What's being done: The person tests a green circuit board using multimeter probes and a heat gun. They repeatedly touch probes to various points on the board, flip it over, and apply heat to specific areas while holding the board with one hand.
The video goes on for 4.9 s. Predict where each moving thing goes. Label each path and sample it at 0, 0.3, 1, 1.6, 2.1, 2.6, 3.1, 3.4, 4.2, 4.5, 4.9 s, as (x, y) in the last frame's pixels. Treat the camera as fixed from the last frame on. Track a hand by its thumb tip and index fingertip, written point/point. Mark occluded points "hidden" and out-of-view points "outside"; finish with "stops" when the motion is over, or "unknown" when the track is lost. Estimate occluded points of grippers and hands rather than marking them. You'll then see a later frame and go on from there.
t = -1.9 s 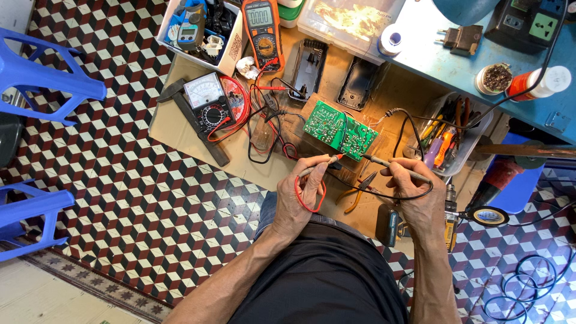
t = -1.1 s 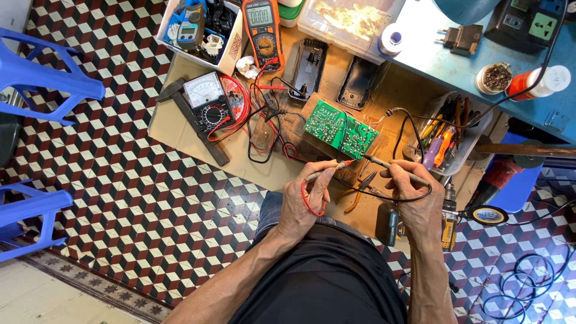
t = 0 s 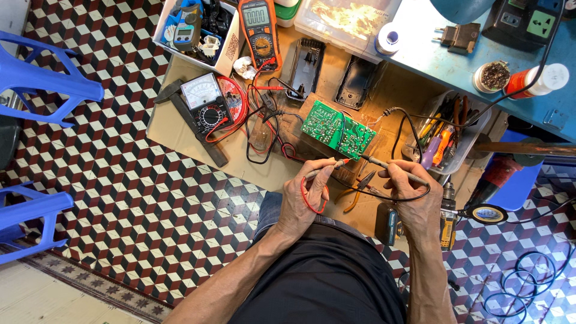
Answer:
red multimeter probe: (328, 168) (328, 169) (328, 170) (319, 146) (312, 152) (305, 159) (308, 160) (311, 161) (317, 161) stops
black multimeter probe: (392, 168) (392, 169) (393, 170) (379, 147) (374, 153) (369, 162) (375, 163) (377, 164) stops
left hand: (330, 171)/(333, 162) (330, 172)/(333, 163) (331, 173)/(334, 165) (321, 145)/(323, 141) (311, 149)/(312, 144) (304, 160)/(308, 153) (308, 160)/(312, 154) (315, 161)/(318, 154) (319, 162)/(320, 154) stops
right hand: (395, 166)/(389, 164) (395, 166)/(389, 164) (393, 167)/(388, 165) (384, 146)/(378, 146) (374, 149)/(370, 148) (370, 159)/(367, 157) (374, 161)/(371, 158) (376, 161)/(374, 158) (376, 162)/(373, 157) (381, 165)/(378, 159) (375, 165)/(374, 161)

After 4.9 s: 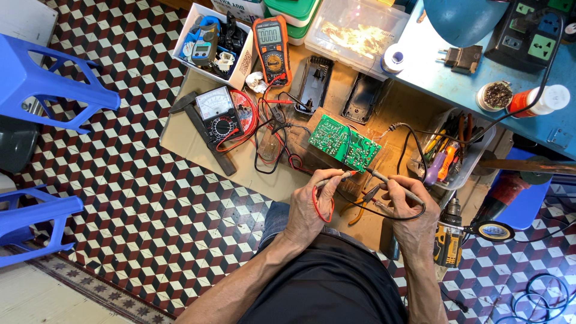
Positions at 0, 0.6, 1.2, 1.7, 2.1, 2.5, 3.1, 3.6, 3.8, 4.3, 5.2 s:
red multimeter probe: (335, 178) (337, 179) (331, 170) (328, 174) (326, 180) (371, 219) (344, 228) (331, 209) stops
black multimeter probe: (396, 185) (390, 184) (383, 175) (381, 178) (379, 186) (386, 213) (353, 234) (350, 205) (344, 194) (352, 195) (352, 195)
black power plug with cord: (560, 21) (560, 21) (560, 21) (560, 21) (560, 21) (560, 21) (560, 21) (560, 21) (560, 21) (560, 21) outside
left hand: (337, 179)/(338, 172) (338, 178)/(338, 171) (331, 169)/(331, 163) (327, 174)/(327, 167) (326, 183)/(328, 175) (363, 238)/(392, 221) (317, 231)/(320, 230) (246, 162)/(269, 142) (258, 137)/(279, 110) (449, 70)/(463, 27) (371, 188)/(384, 156)
right hand: (392, 183)/(390, 179) (386, 184)/(388, 180) (378, 175)/(380, 171) (374, 177)/(375, 173) (371, 187)/(373, 181) (389, 219)/(397, 205) (348, 251)/(358, 238) (346, 234)/(364, 230) (362, 202)/(372, 196) outside outside

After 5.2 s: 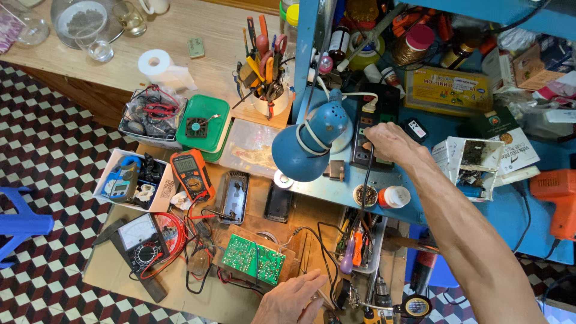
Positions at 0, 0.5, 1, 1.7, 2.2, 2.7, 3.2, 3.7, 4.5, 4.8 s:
black power plug with cord: (379, 138) (380, 138) (378, 139) (377, 143) (394, 118) (424, 244) outside stops
small black wired socket block: (203, 229) (203, 229) (203, 229) (203, 229) (203, 229) hidden hidden hidden (227, 222) hidden
left hand: (317, 305)/(320, 280) (332, 270)/(336, 261) (359, 180)/(364, 155) (363, 177)/(366, 152) (361, 172)/(365, 147) (296, 213)/(308, 191) (176, 247)/(185, 235) (173, 256)/(182, 238) (200, 202)/(207, 196) (180, 248)/(191, 238)
right hand: (368, 145)/(374, 142) (368, 147)/(374, 141) (365, 144)/(372, 138) (368, 144)/(375, 138) (387, 122)/(396, 105) (404, 267)/(422, 262) outside (233, 296)/(244, 286) (269, 281)/(270, 277) (269, 281)/(272, 275)

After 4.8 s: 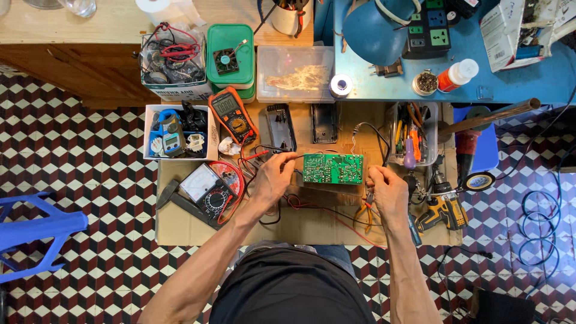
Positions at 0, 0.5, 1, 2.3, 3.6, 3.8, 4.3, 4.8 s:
left hand: (292, 160)/(294, 152) (301, 158)/(303, 152) (301, 146)/(300, 139) (327, 187)/(320, 166) (341, 179)/(323, 151) stops
right hand: (373, 170)/(369, 169) (367, 168)/(362, 166) (368, 168)/(364, 165) (356, 215)/(353, 208) (349, 152)/(356, 157) stops

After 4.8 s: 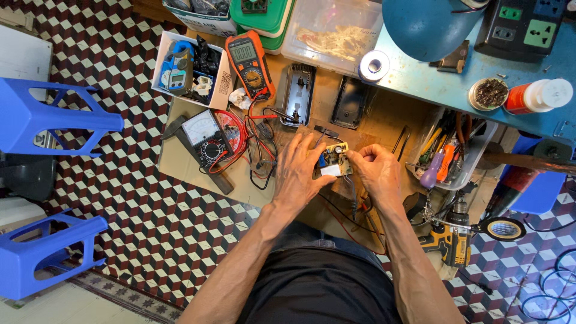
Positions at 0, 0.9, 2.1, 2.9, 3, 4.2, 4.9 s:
green circuit board: (331, 160) (328, 162) (332, 162) (333, 163) (333, 161) (342, 145) (345, 129)
right hand: (349, 153)/(359, 161) (345, 152)/(355, 165) (348, 151)/(361, 162) (351, 148)/(360, 160) (352, 139)/(360, 161) (379, 141)/(373, 133) (376, 144)/(375, 136)

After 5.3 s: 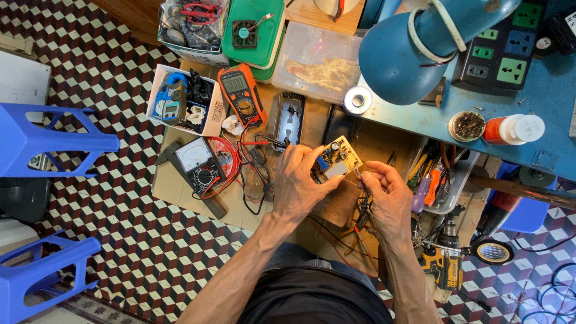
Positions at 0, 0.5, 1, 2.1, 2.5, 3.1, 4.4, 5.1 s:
green circuit board: (335, 160) (332, 163) (330, 165) (328, 174) (322, 167) stops
left hand: (339, 179)/(324, 149) (337, 180)/(321, 151) (334, 183)/(316, 152) (300, 161)/(307, 172) (302, 155)/(320, 162) (315, 151)/(336, 163) (311, 147)/(322, 149) (318, 153)/(327, 155)
right hand: (367, 175)/(368, 164) (366, 176)/(367, 166) (362, 177)/(363, 166) (279, 193)/(290, 194) (296, 199)/(303, 191) (314, 180)/(352, 165) (300, 183)/(346, 155) (302, 188)/(344, 157)

